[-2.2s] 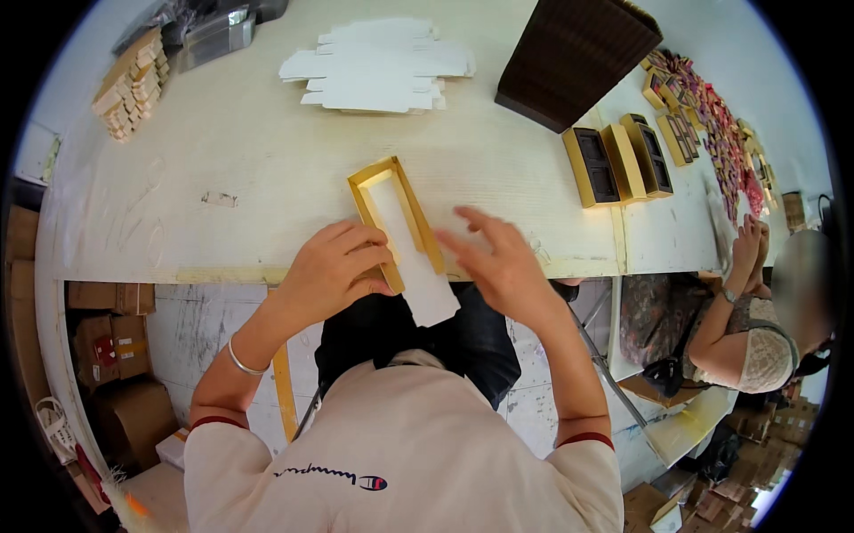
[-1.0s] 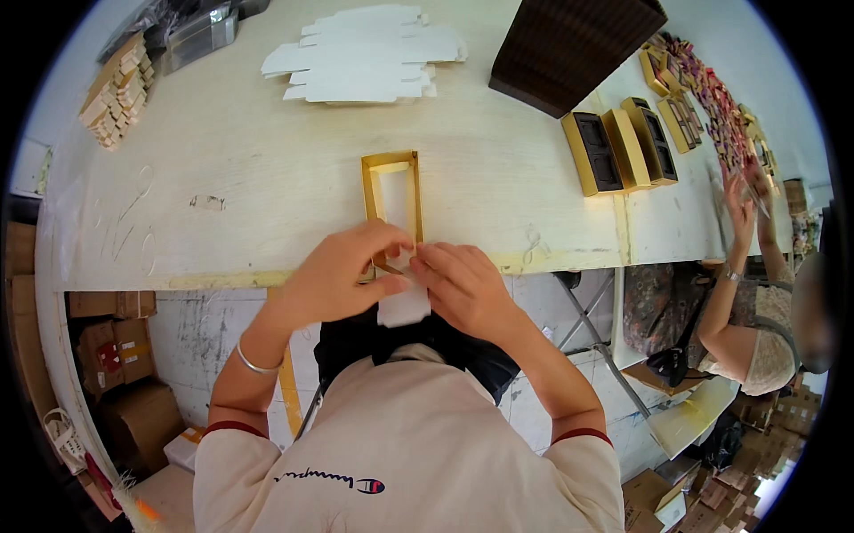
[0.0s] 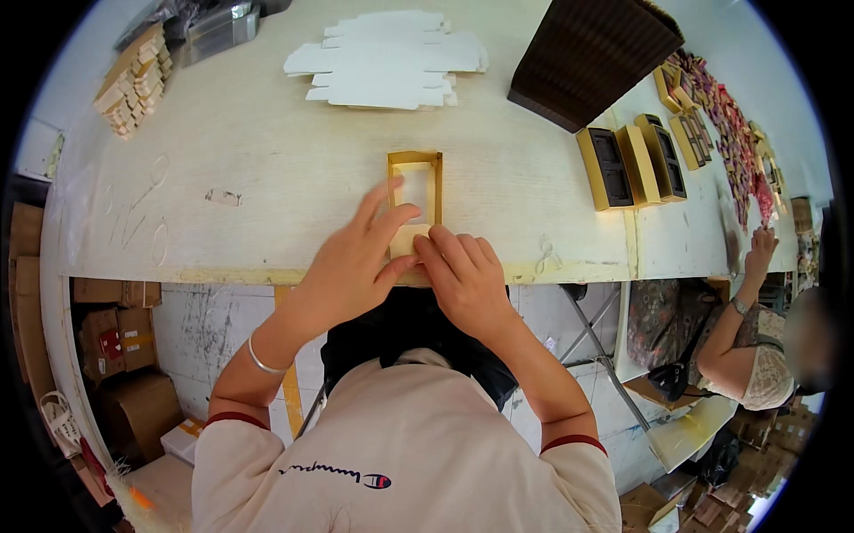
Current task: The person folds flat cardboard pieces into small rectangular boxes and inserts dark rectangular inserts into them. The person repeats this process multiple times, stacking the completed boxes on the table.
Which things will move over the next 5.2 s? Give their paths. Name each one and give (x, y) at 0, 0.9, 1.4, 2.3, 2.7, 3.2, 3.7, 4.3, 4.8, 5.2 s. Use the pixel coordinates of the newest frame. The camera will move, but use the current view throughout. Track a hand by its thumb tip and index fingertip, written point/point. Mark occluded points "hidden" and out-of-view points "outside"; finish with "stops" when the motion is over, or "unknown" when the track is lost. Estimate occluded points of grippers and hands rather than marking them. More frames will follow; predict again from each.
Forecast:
gold cardboard box: (415, 211) (409, 230) (412, 229) (402, 230) (393, 226) (403, 232) (395, 235) (415, 235) stops
dark brown plastic insert: hidden hidden hidden outside outside (487, 217) (424, 243) (424, 229) (420, 223) (414, 222)
left hand: (410, 261)/(412, 224) (393, 261)/(416, 204) (401, 254)/(417, 205) (389, 264)/(370, 186) (378, 260)/(362, 200) (397, 264)/(388, 191) (398, 266)/(416, 200) (422, 278)/(444, 194) (420, 281)/(443, 197) (414, 272)/(443, 199)
right hand: (428, 268)/(421, 242) (454, 253)/(443, 197) (444, 258)/(426, 197) (654, 136)/(673, 122) (640, 28)/(645, 29) (530, 197)/(536, 218) (456, 220)/(471, 190) (461, 268)/(445, 239) (445, 279)/(435, 241) (451, 267)/(428, 242)

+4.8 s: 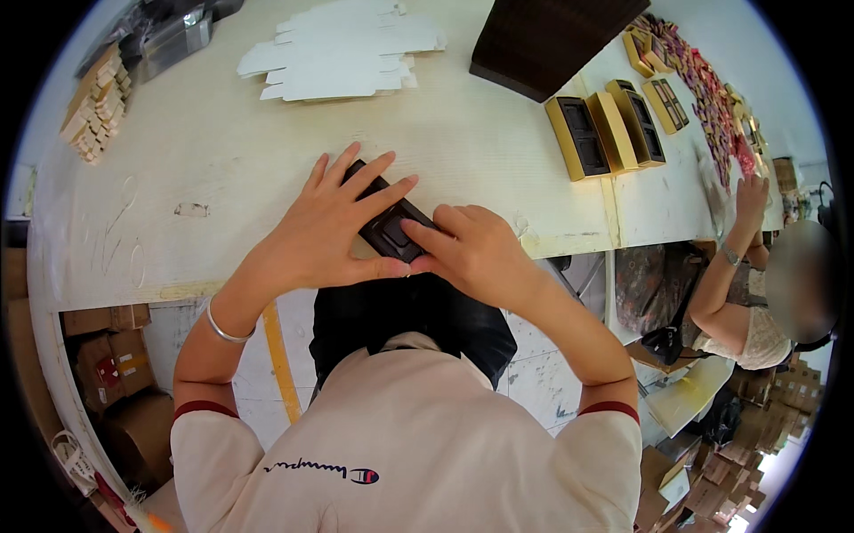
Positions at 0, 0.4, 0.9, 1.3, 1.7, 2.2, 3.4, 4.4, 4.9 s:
gold cardboard box: (382, 224) (383, 225) (373, 221) (623, 143) (651, 120) stops
dark brown plastic insert: (387, 213) (381, 213) (375, 214) (634, 140) (659, 116) stops
gold and white cardboard box: (342, 51) (342, 51) (342, 51) (342, 51) (340, 47) (302, 37) (362, 205) (377, 216) (382, 243)
left hand: (394, 272)/(409, 184) (387, 263)/(409, 186) (390, 259)/(393, 188) (319, 200)/(317, 156) (320, 104)/(329, 80) (286, 76)/(294, 61) (382, 252)/(374, 224) (352, 249)/(372, 247) (348, 224)/(361, 229)
right hand: (419, 267)/(404, 230) (425, 254)/(398, 232) (370, 283)/(387, 222) (605, 191)/(637, 163) (642, 181)/(657, 161) (544, 239)/(555, 215) (404, 277)/(399, 241) (659, 266)/(647, 228) (456, 291)/(442, 269)

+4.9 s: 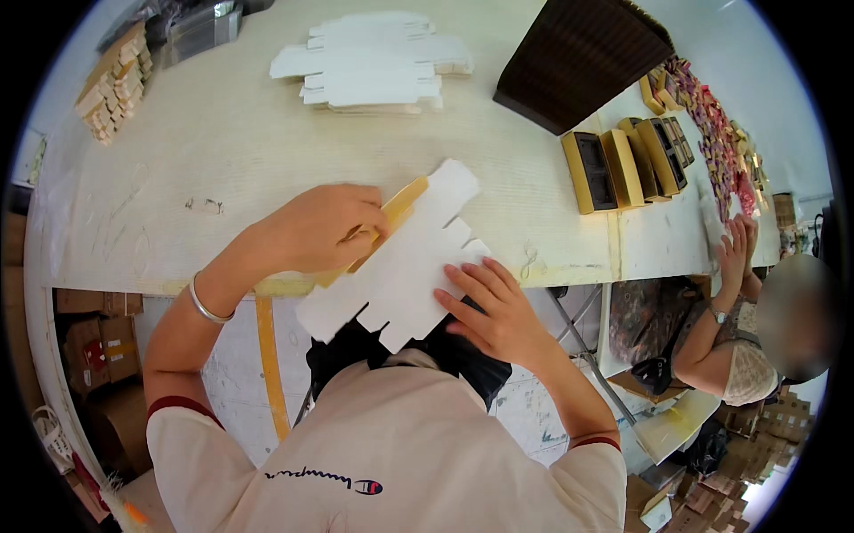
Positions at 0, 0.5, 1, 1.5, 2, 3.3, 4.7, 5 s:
gold and white cardboard box: (396, 259) (399, 247) (402, 245) (410, 235) (430, 234) (415, 220) (416, 225) (418, 240)
left hand: (363, 236)/(376, 242) (384, 222)/(396, 222) (387, 238)/(391, 231) (399, 260)/(396, 235) (398, 291)/(408, 249) (418, 274)/(412, 265) (388, 272)/(396, 249) (390, 294)/(398, 257)
right hand: (462, 310)/(451, 288) (431, 294)/(433, 278) (408, 292)/(409, 274) (472, 238)/(463, 219) (435, 286)/(447, 264) (458, 295)/(433, 265) (440, 276)/(432, 254) (457, 289)/(441, 273)

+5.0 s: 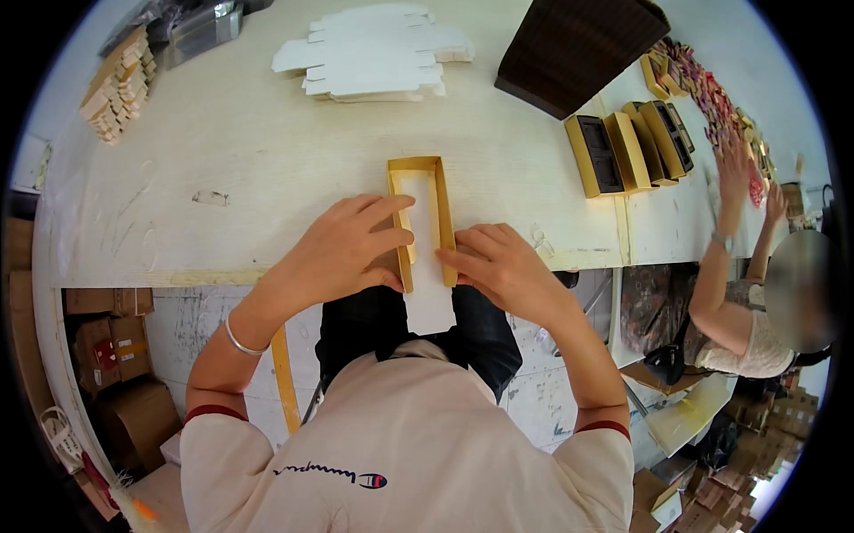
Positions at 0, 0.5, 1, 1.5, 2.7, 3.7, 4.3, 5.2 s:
gold and white cardboard box: (422, 224) (415, 215) (419, 213) (420, 209) (426, 204) (425, 208) (400, 233) (416, 229)
dark brown plastic insert: hidden hidden hidden hidden outside outside (458, 225) (429, 224)
left hand: (396, 281)/(403, 243) (417, 281)/(414, 267) (417, 270)/(411, 266) (413, 239)/(413, 224) (403, 245)/(399, 176) (398, 244)/(391, 170) (417, 260)/(425, 187) (415, 269)/(446, 178)
right hand: (464, 275)/(447, 258) (438, 268)/(447, 265) (457, 287)/(435, 269) (432, 271)/(422, 244) (651, 17)/(653, 4) outside (493, 182)/(495, 199) (468, 263)/(454, 242)

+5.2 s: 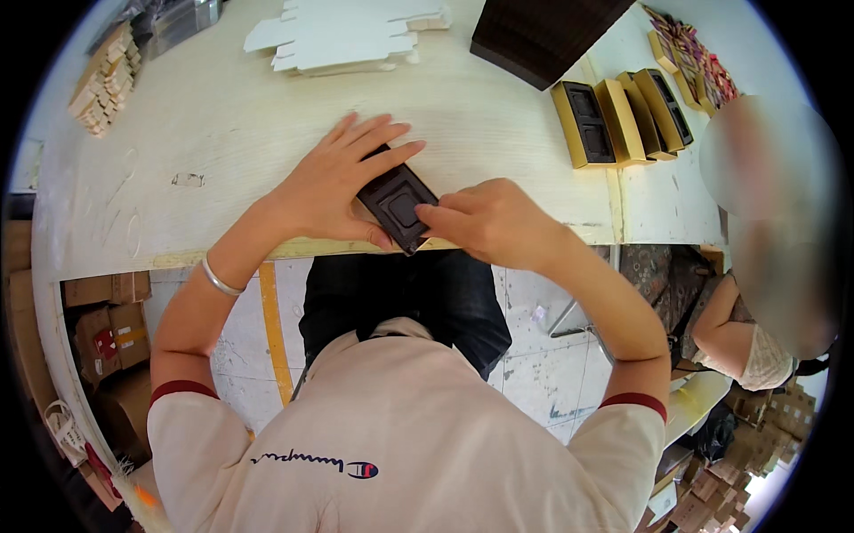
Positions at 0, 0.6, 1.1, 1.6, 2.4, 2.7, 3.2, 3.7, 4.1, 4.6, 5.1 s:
gold and white cardboard box: (383, 203) (386, 200) (501, 195) (645, 185) stops
dark brown plastic insert: (395, 197) (395, 193) (513, 183) (649, 182) stops
gold and white cardboard box: (346, 27) (346, 27) (346, 27) (346, 27) (344, 43) (347, 33) (353, 6) (364, 180) (370, 182) (381, 172) (378, 184)
left hand: (387, 246)/(418, 151) (377, 250)/(389, 165) (334, 204)/(318, 141) (315, 206)/(315, 176) (394, 255)/(393, 217) (391, 247)/(392, 215) (356, 228)/(357, 207) unknown
right hand: (441, 239)/(425, 216) (370, 262)/(382, 204) (454, 251)/(490, 199) (591, 210)/(631, 191) (352, 107)/(354, 68) (359, 90)/(367, 76) (352, 63)/(359, 44) (376, 268)/(378, 252) (387, 269)/(382, 247) (396, 239)/(399, 214) (407, 261)/(403, 235)

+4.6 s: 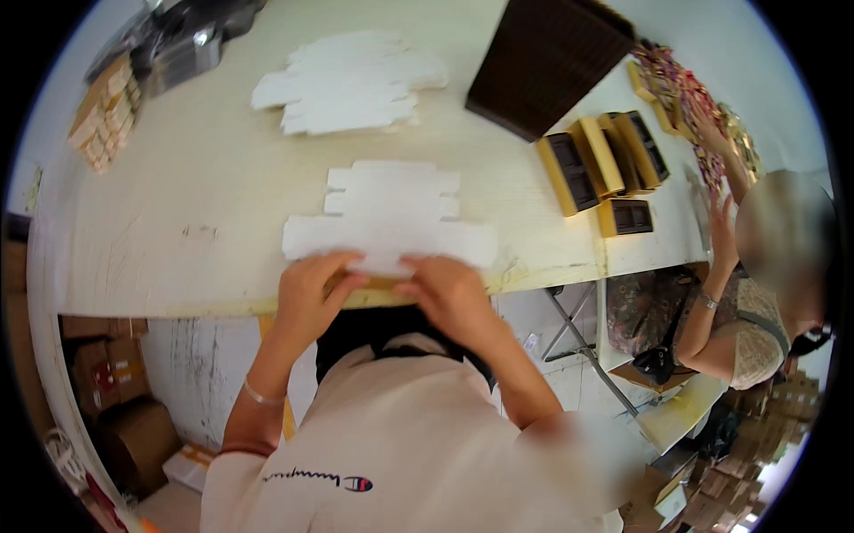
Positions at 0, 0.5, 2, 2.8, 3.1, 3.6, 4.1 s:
gold and white cardboard box: (390, 227) (385, 237) (390, 260) (393, 247) (393, 265) (410, 226) (416, 252)
left hand: (358, 281)/(355, 263) (381, 310)/(380, 285) (340, 220)/(358, 205) (365, 280)/(384, 241) (361, 304)/(366, 274) (386, 257)/(377, 238) (381, 310)/(392, 280)
right hand: (406, 288)/(408, 266) (415, 306)/(412, 284) (420, 315)/(414, 299) (390, 309)/(396, 281) (382, 301)/(382, 285) (401, 269)/(396, 250) (411, 314)/(416, 277)

